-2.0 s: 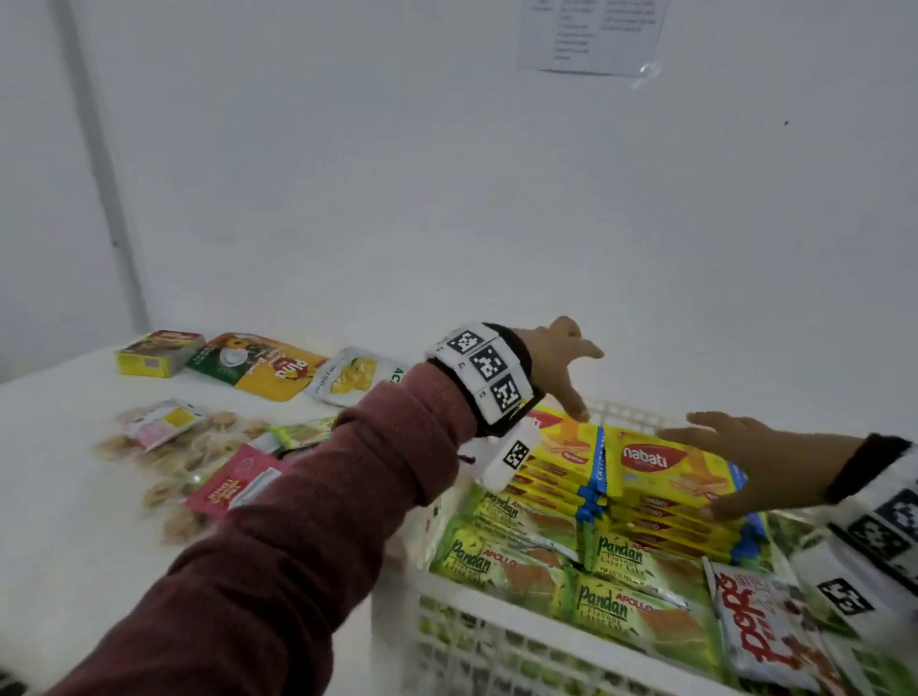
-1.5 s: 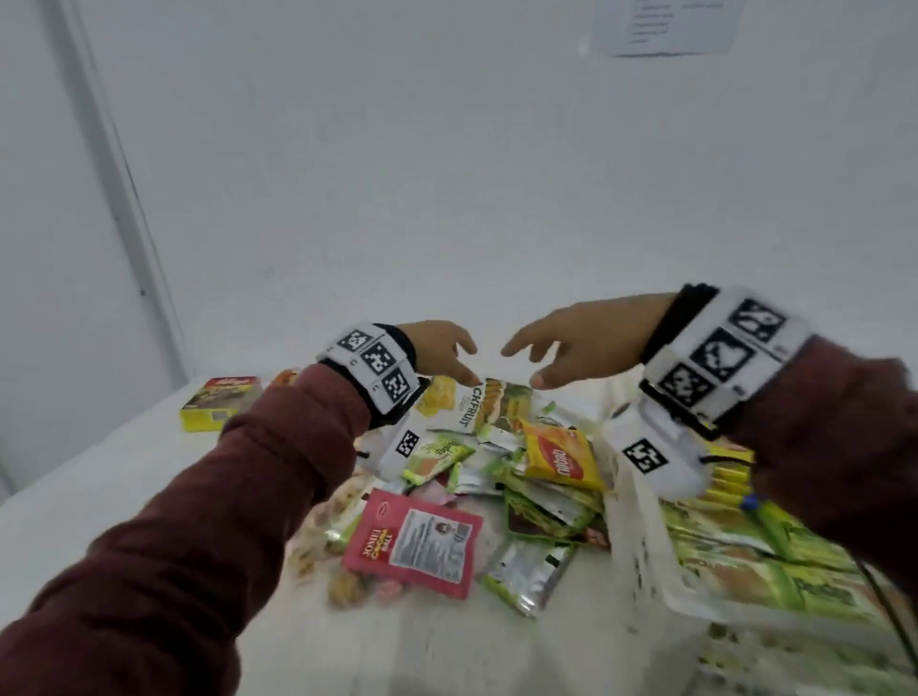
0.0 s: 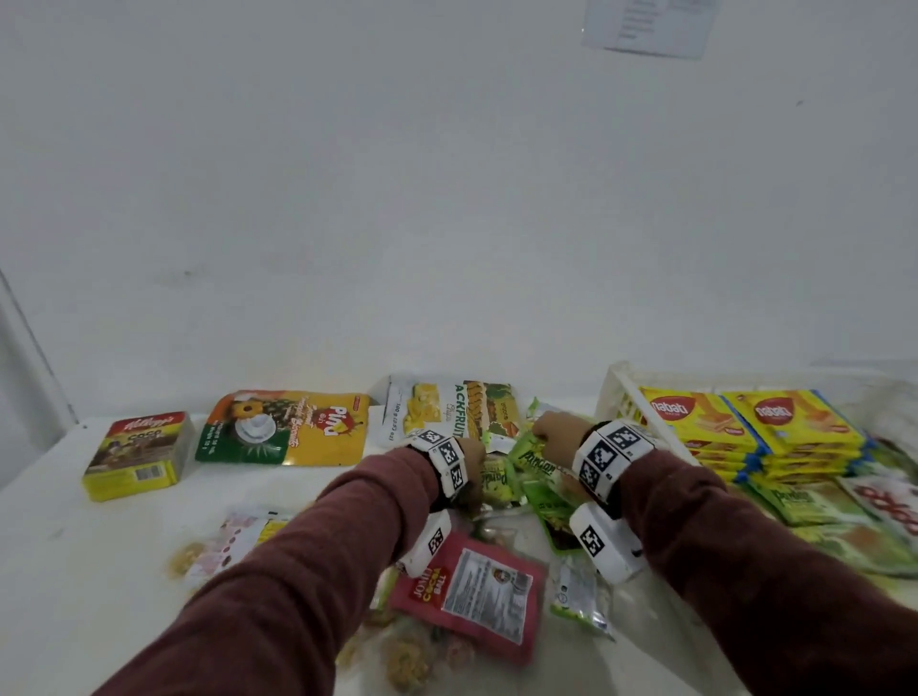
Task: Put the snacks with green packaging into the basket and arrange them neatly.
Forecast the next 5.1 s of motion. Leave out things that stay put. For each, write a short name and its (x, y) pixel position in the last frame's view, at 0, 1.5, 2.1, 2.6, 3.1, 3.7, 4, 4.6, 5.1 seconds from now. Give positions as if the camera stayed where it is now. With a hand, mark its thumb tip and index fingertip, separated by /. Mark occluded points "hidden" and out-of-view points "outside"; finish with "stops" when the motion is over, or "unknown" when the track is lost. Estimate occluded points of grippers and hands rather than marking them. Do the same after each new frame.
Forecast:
bunch of green Pandan cake packets: (498, 474) (533, 477) (551, 499) (535, 435) (776, 341) outside outside outside outside
bunch of green Pandan cake packets: (545, 481) (586, 579) (585, 621) (696, 501) outside outside outside outside outside
left hand: (474, 506)/(467, 473) (493, 490)/(498, 466) (531, 519)/(516, 455) (499, 429)/(493, 420) (641, 338)/(628, 318) outside outside/(913, 438) outside/(886, 532) outside/(904, 530)
right hand: (548, 439)/(545, 453) (586, 555)/(603, 559) (574, 572)/(599, 581) (686, 451)/(717, 454) outside outside outside outside/(885, 466) outside/(864, 461)

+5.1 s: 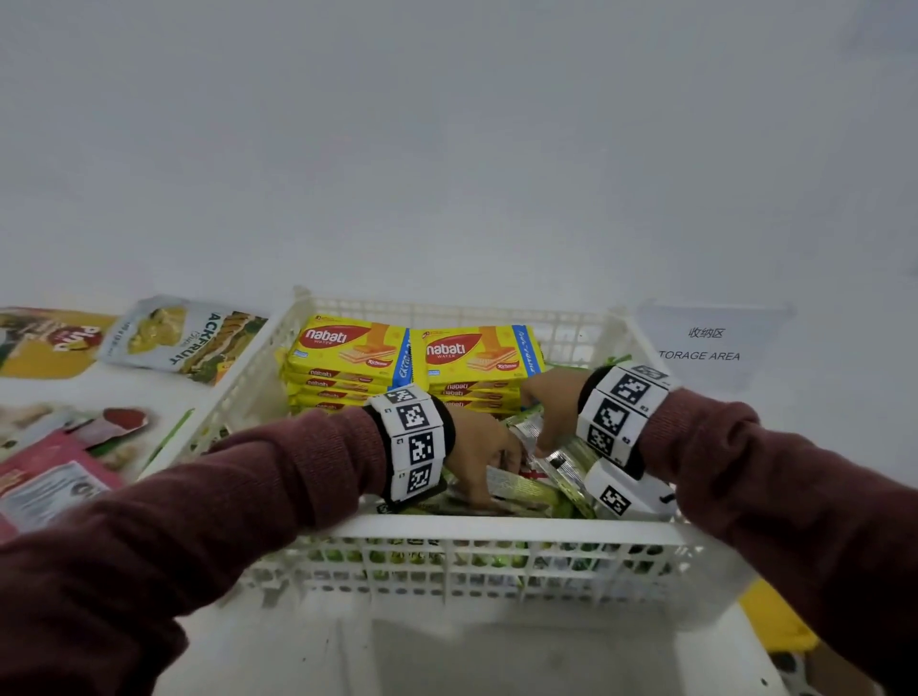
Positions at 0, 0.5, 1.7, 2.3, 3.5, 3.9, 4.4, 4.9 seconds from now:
bunch of green Pandan cake packets: (567, 459) (579, 441) hidden hidden (579, 450) stops
green Pandan cake packet: hidden (502, 435) (298, 391) (303, 412) hidden (292, 413) stops
green Pandan cake packet: hidden hidden (463, 432) (450, 447) (454, 433) stops
green Pandan cake packet: hidden hidden hidden hidden hidden hidden (535, 419) (382, 360)
green Pandan cake packet: hidden hidden hidden hidden hidden (567, 403) (569, 390) (526, 395)
left hand: (493, 498)/(516, 471) (504, 441)/(492, 401) (345, 367)/(357, 341) (360, 389)/(356, 387) (505, 382)/(506, 362) (539, 433)/(543, 400) (521, 416)/(521, 401) (418, 324)/(431, 323)
right hand: (533, 450)/(526, 402) (540, 399)/(539, 375) (481, 412)/(485, 405) (449, 458)/(433, 429) (588, 367)/(568, 359) (552, 430)/(564, 394) (570, 395)/(560, 375) (532, 360)/(509, 340)

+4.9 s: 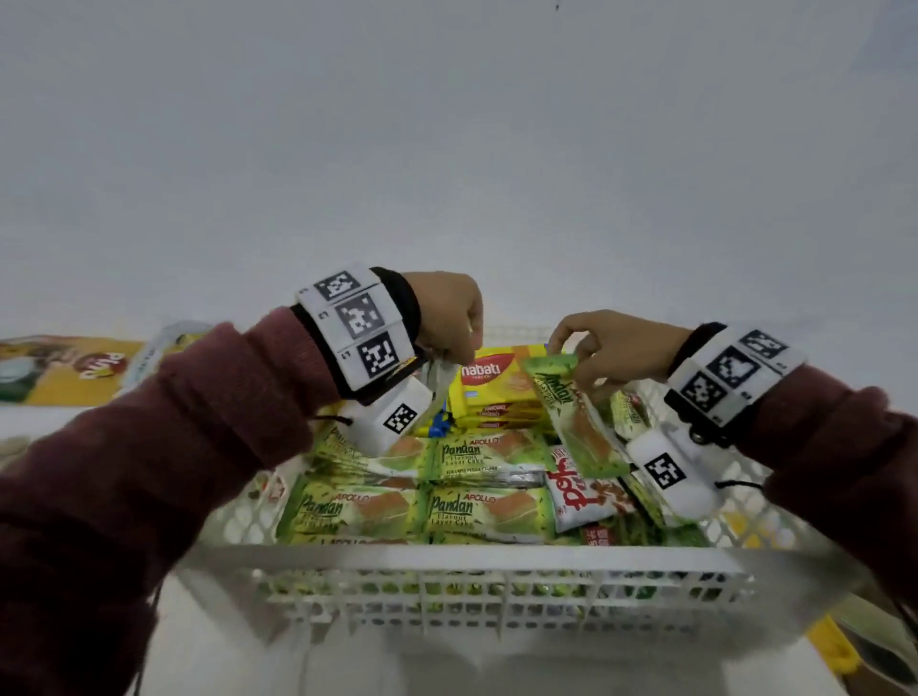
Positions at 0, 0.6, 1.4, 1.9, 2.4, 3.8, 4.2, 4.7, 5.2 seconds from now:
green Pandan cake packet: (435, 385) (409, 482) (401, 484) (402, 487) (400, 488) (347, 495) hidden hidden hidden
green Pandan cake packet: (577, 416) (489, 476) (498, 479) (486, 502) (485, 506) (492, 502) stops
green Pandan cake packet: hidden hidden hidden hidden hidden hidden hidden (667, 490) (671, 469)
green Pandan cake packet: hidden hidden hidden hidden hidden hidden (626, 414) (646, 387) (679, 370)
left hand: (465, 346)/(476, 344) (462, 452)/(434, 445) (380, 483)/(377, 469) (385, 518)/(403, 446) (389, 499)/(403, 447) (527, 414)/(519, 395) (611, 449)/(643, 442) (655, 494)/(642, 452) (647, 467)/(648, 467)
right hand: (578, 379)/(553, 360) (495, 435)/(458, 406) (523, 464)/(526, 436) (492, 533)/(463, 506) (465, 520)/(430, 497) (630, 361)/(608, 346) (606, 401)/(603, 372) (650, 362)/(638, 346) (692, 351)/(673, 334)

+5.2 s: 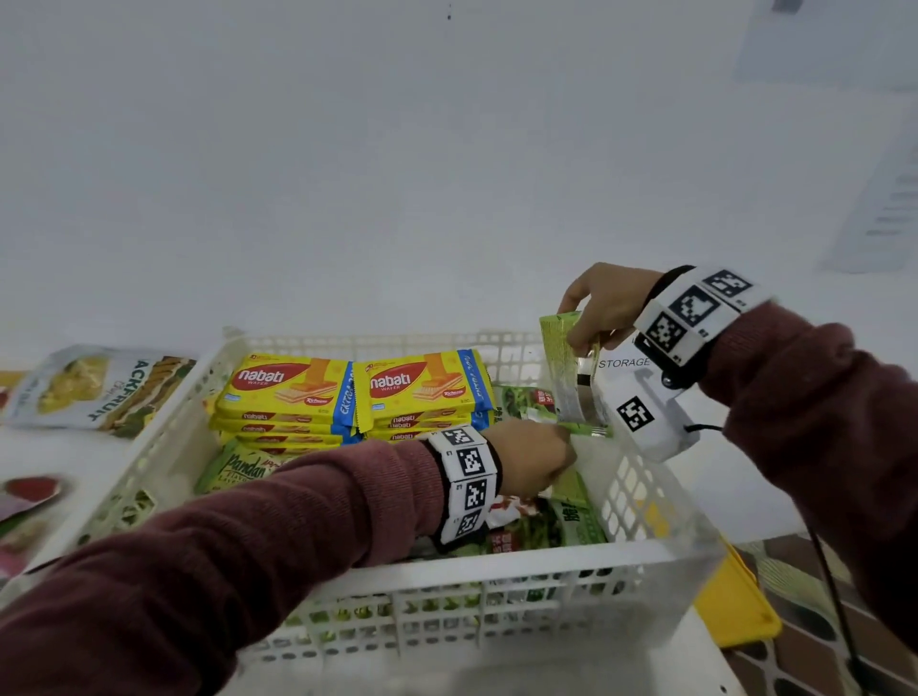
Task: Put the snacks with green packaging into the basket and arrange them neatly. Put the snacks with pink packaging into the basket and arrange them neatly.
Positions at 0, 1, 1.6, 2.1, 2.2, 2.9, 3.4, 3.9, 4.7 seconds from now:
green Pandan cake packet: (571, 466) (454, 391) (282, 503) (278, 532) (283, 533) (285, 522) (293, 513) (279, 516) (244, 506)
green Pandan cake packet: (569, 370) (533, 299) (382, 422) (400, 484) (398, 516) (394, 510) (394, 505) (386, 507) (390, 516)
left hand: (548, 467)/(552, 467) (440, 341)/(451, 327) (248, 472)/(277, 454) (278, 528)/(294, 505) (272, 530)/(286, 513) (268, 532)/(278, 506) (287, 554)/(334, 452) (307, 502)/(325, 440) outside
right hand: (578, 351)/(563, 335) (563, 304)/(551, 291) (386, 432)/(354, 399) (368, 456)/(340, 458) (356, 498)/(335, 500) (405, 534)/(361, 507) (391, 567)/(366, 466) (352, 569)/(360, 466) outside

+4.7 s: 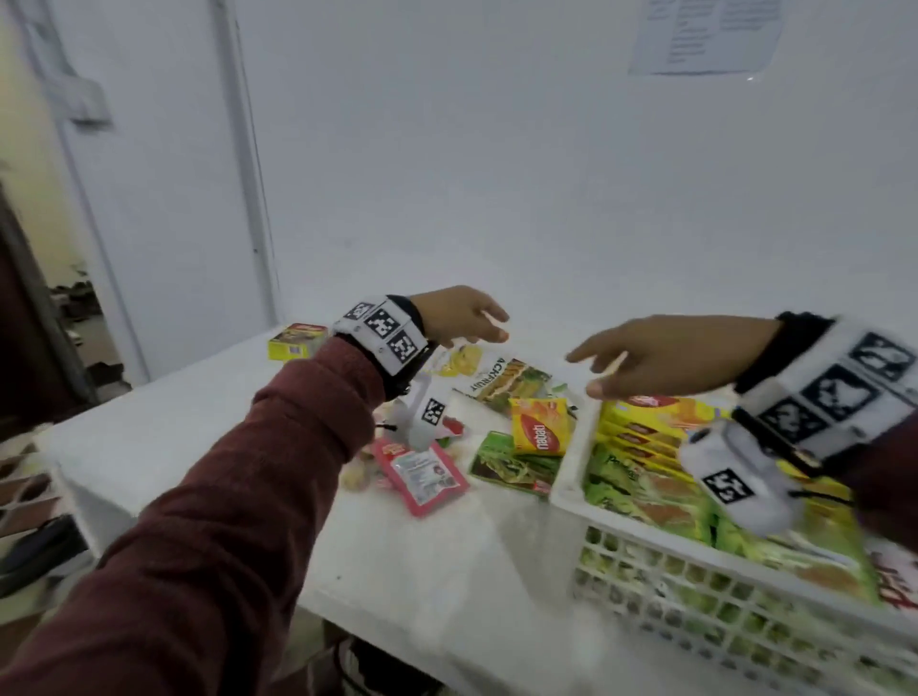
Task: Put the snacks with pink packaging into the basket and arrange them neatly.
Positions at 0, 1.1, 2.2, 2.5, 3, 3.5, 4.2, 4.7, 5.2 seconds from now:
pink Jomei candy pouch: (420, 474) (418, 433) (520, 412) (508, 449) (502, 451) (517, 412) (527, 399) (500, 414) (490, 371)
yellow Nabati wafer packet: (541, 426) (541, 426) (514, 396) (506, 423) (503, 419) (501, 395) (503, 407) (474, 423) (454, 405)
dark green vegetable snack pouch: (514, 464) (514, 464) (514, 464) (514, 464) (506, 455) (499, 446) hidden hidden hidden
bunch of pink and red candy pouches: hidden (399, 429) (437, 463) (441, 432) (431, 452) (424, 430) (431, 391) (414, 375) (400, 318)
left hand: (505, 336)/(506, 321) (386, 429)/(375, 426) (447, 449)/(445, 434) (456, 405)/(441, 397) (423, 436)/(423, 431) (411, 411)/(416, 415) (420, 380)/(421, 379) (406, 365)/(402, 359) (393, 318)/(394, 313)
right hand: (576, 385)/(559, 356) (428, 455)/(444, 444) (517, 409)/(543, 406) (505, 442)/(537, 455) (498, 442)/(526, 457) (505, 400)/(535, 411) (514, 397)/(537, 401) (487, 407)/(506, 419) (481, 364)/(495, 363)

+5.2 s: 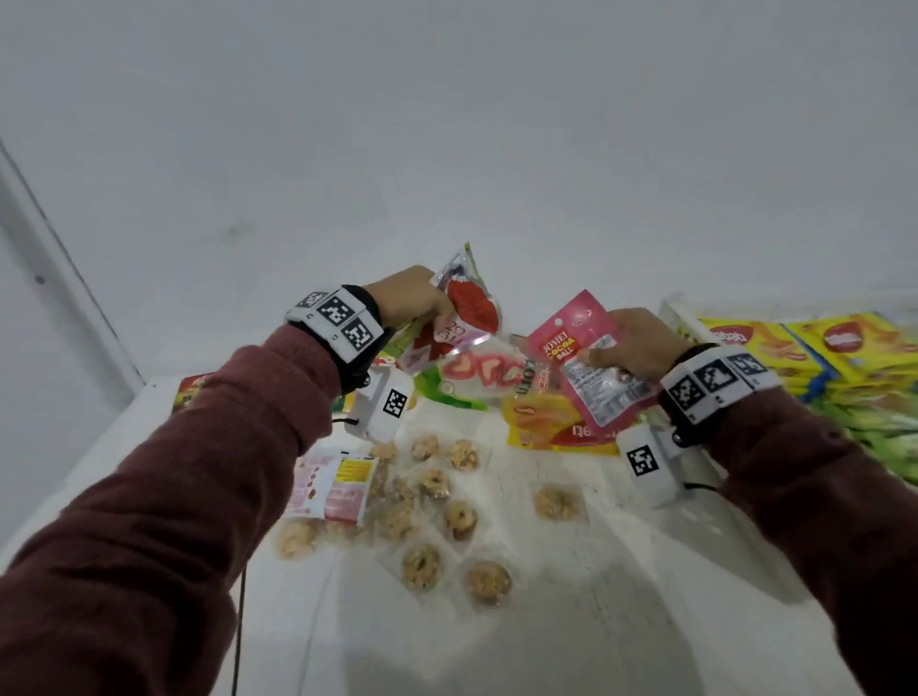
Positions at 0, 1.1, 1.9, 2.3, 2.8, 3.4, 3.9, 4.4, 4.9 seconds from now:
pink Jomei candy pouch: (591, 363) (573, 468) outside outside (911, 437) outside (896, 478) (902, 472) (883, 396)
yellow Nabati wafer packet: (556, 420) (529, 471) hidden hidden outside outside outside outside hidden
dark green vegetable snack pouch: hidden (589, 535) outside outside outside outside outside outside outside
bunch of pink and red candy pouches: (462, 333) (490, 400) outside (892, 349) (844, 435) hidden hidden hidden hidden
left hand: (441, 334)/(441, 328) (455, 397)/(462, 400) (865, 274)/(899, 269) (850, 337)/(856, 334) (887, 360)/(829, 322) outside outside outside outside
right hand: (578, 358)/(585, 351) (577, 474)/(564, 458) outside outside outside outside outside outside outside/(864, 409)

